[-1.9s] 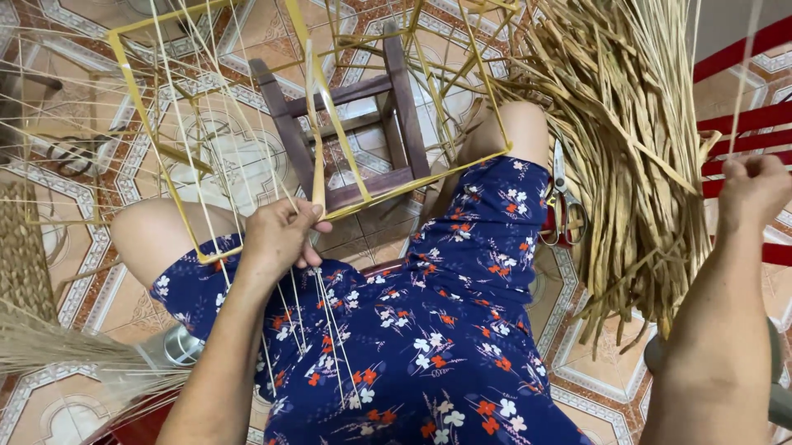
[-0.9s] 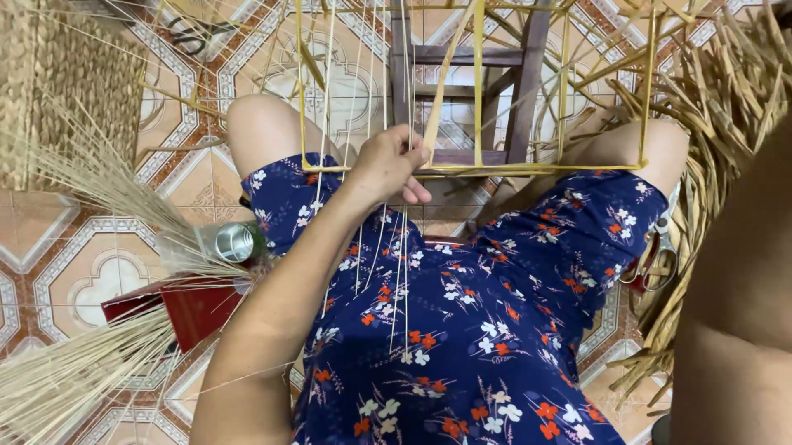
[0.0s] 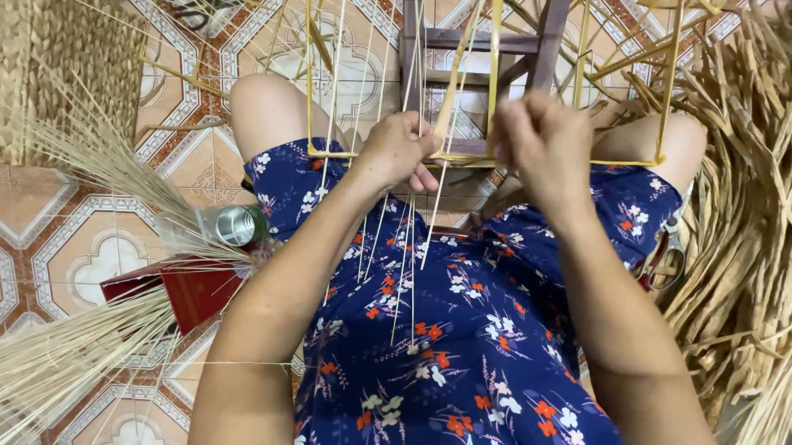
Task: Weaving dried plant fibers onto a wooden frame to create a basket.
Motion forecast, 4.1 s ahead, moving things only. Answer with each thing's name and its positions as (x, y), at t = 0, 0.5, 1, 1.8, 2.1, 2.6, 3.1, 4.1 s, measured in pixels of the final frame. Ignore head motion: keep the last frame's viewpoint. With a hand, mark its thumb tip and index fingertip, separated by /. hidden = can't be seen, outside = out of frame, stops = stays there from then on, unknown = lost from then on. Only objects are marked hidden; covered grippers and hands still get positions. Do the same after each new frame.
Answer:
narrow tan fiber strip: (454, 74) (449, 80) (444, 81) (450, 167) (454, 178) (471, 82) (471, 185) (485, 177)
thin pale reed: (448, 148) (439, 162) stops
left hand: (438, 139)/(434, 141) (436, 139)/(433, 140) (432, 139)/(425, 132) (436, 147)/(447, 151) (443, 143)/(443, 149) (452, 153)/(440, 147) (447, 164)/(448, 163) (440, 141)/(442, 145)
right hand: (492, 109)/(487, 124) (433, 222)/(432, 246) (431, 240)/(430, 263) (440, 177)/(447, 138) (465, 177)/(458, 183) (540, 130)/(508, 127) (482, 188)/(470, 197) (496, 183)/(486, 193)

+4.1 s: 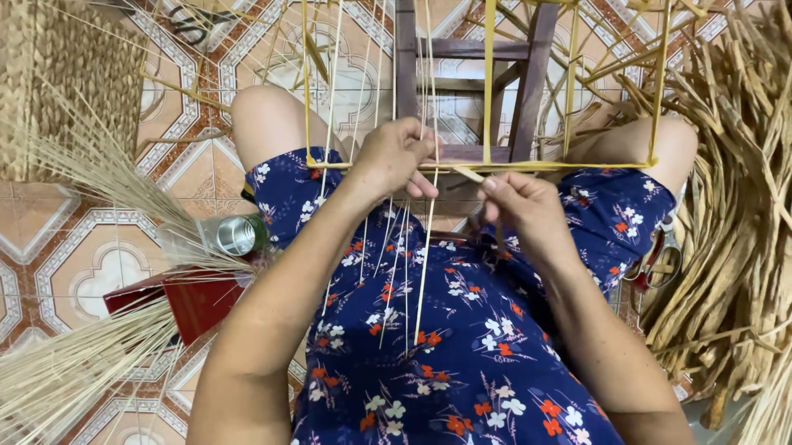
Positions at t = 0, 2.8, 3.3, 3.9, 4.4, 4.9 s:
narrow tan fiber strip: (478, 179) (470, 76) (461, 65) (451, 65) (448, 72) (452, 77)
thin pale reed: hidden hidden hidden (470, 108) (450, 159) (449, 161)
left hand: (432, 145)/(434, 149) (451, 147)/(446, 146) (444, 143)/(440, 144) stops

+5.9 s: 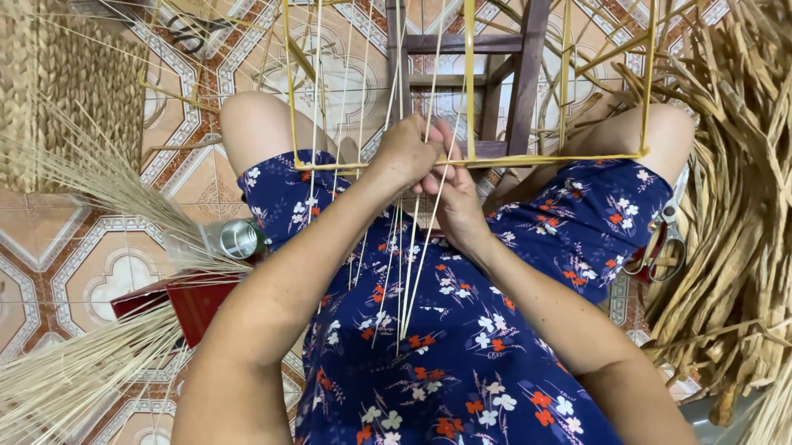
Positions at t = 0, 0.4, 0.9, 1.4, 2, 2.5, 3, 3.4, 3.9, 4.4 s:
narrow tan fiber strip: (443, 158) (450, 171) (506, 141) (468, 165) (479, 171) (493, 170) (492, 120) (488, 139) (485, 173) (516, 143)
thin pale reed: (422, 166) (421, 166) (426, 161) (426, 165) (419, 162) (416, 148) (423, 152) (423, 158) stops
thin pale reed: (447, 164) (445, 167) (447, 163) (451, 165) (445, 160) (444, 156) (455, 157) (451, 188) (451, 163) (455, 163)
left hand: (435, 141)/(437, 142) (446, 149)/(447, 152) (457, 165)/(445, 150) (459, 150)/(452, 163) (447, 215)/(428, 226) (458, 169)/(446, 169) (461, 165)/(466, 141) (464, 162)/(460, 154) (461, 149)/(462, 152) (485, 161)/(481, 152)
right hand: (422, 179)/(443, 124) (457, 174)/(449, 184) (490, 118)/(477, 128) (483, 171)/(474, 168) (495, 178)/(487, 186) (517, 170)/(505, 182) (502, 115)/(479, 117) (518, 123)/(495, 133) (502, 176)/(493, 189) (529, 151)/(502, 140)

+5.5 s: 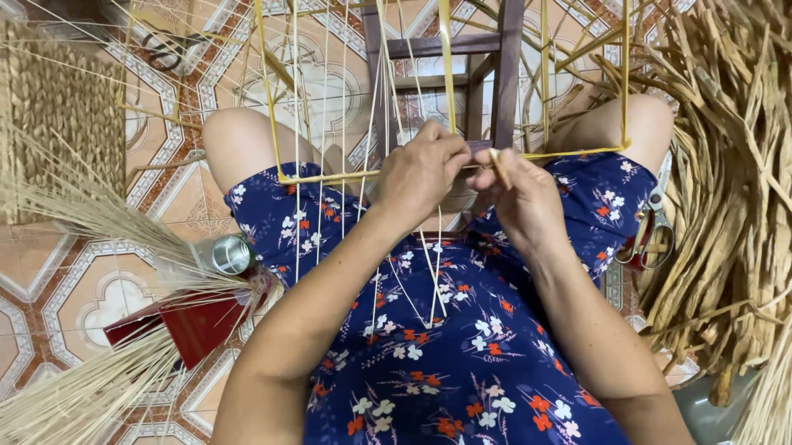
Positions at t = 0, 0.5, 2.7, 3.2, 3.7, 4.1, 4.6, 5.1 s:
yellow rectangular basket frame: (447, 62) (444, 55) (447, 44) (440, 47) (443, 51) (442, 53) (441, 47) (437, 48)
narrow tan fiber strip: (499, 167) (478, 143) (477, 126) (468, 124) (471, 121) (468, 123) (464, 128) (462, 142)
thin pale reed: hidden hidden hidden (491, 116) (475, 156) stops
left hand: (468, 159)/(462, 158) (470, 150)/(459, 152) (475, 148)/(467, 154) (468, 144)/(462, 143) (468, 144)/(466, 122) (466, 146)/(465, 103) (461, 149)/(457, 76) (458, 147)/(472, 130)
right hand: (500, 160)/(481, 169) (473, 159)/(491, 117) unknown

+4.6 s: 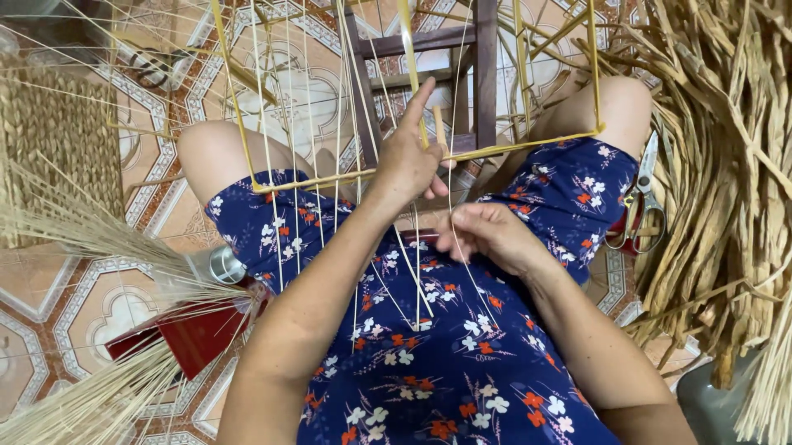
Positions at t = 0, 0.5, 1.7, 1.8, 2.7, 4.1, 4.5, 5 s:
narrow tan fiber strip: (439, 130) (440, 143) (454, 143) (459, 142) (459, 141) (467, 179) (457, 152) (456, 141)
wide tan fiber strip: hidden hidden hidden hidden (747, 140) (556, 156) (574, 163) (564, 163)
left hand: (438, 151)/(429, 80) (437, 149)/(450, 131) (454, 151)/(447, 144) (454, 151)/(449, 142) (452, 157)/(450, 160) stops
right hand: (454, 212)/(444, 227) (436, 157)/(437, 111) (471, 131)/(456, 150) (471, 133)/(458, 153) (767, 150)/(776, 158) (503, 179)/(509, 152) (460, 134)/(465, 131) (481, 166)/(486, 146)

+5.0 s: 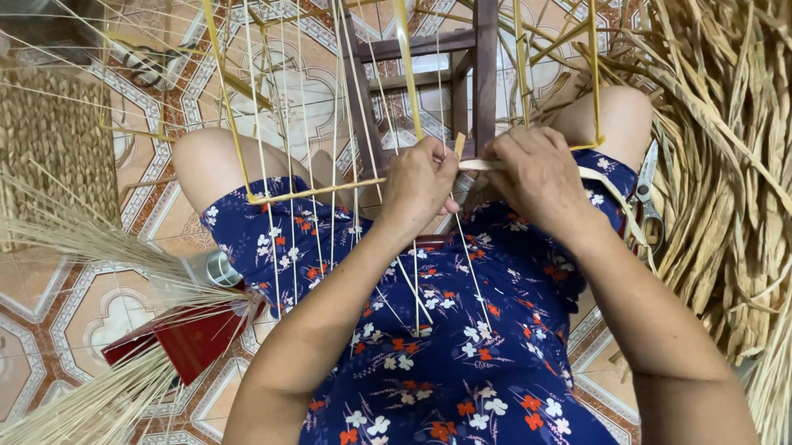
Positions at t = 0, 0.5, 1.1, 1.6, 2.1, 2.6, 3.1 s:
wide tan fiber strip: (569, 169) (482, 64) (536, 144) (519, 223) (538, 226) outside (464, 31)
left hand: (454, 155)/(451, 166) (458, 152)/(451, 171) (457, 152)/(450, 172) (449, 158)/(443, 150) (452, 154)/(444, 156) (466, 166)/(468, 158) (465, 152)/(459, 164)
right hand: (485, 172)/(490, 152) (478, 82)/(468, 80) (458, 165)/(454, 139) (515, 225)/(509, 224) (534, 237)/(521, 242) outside outside

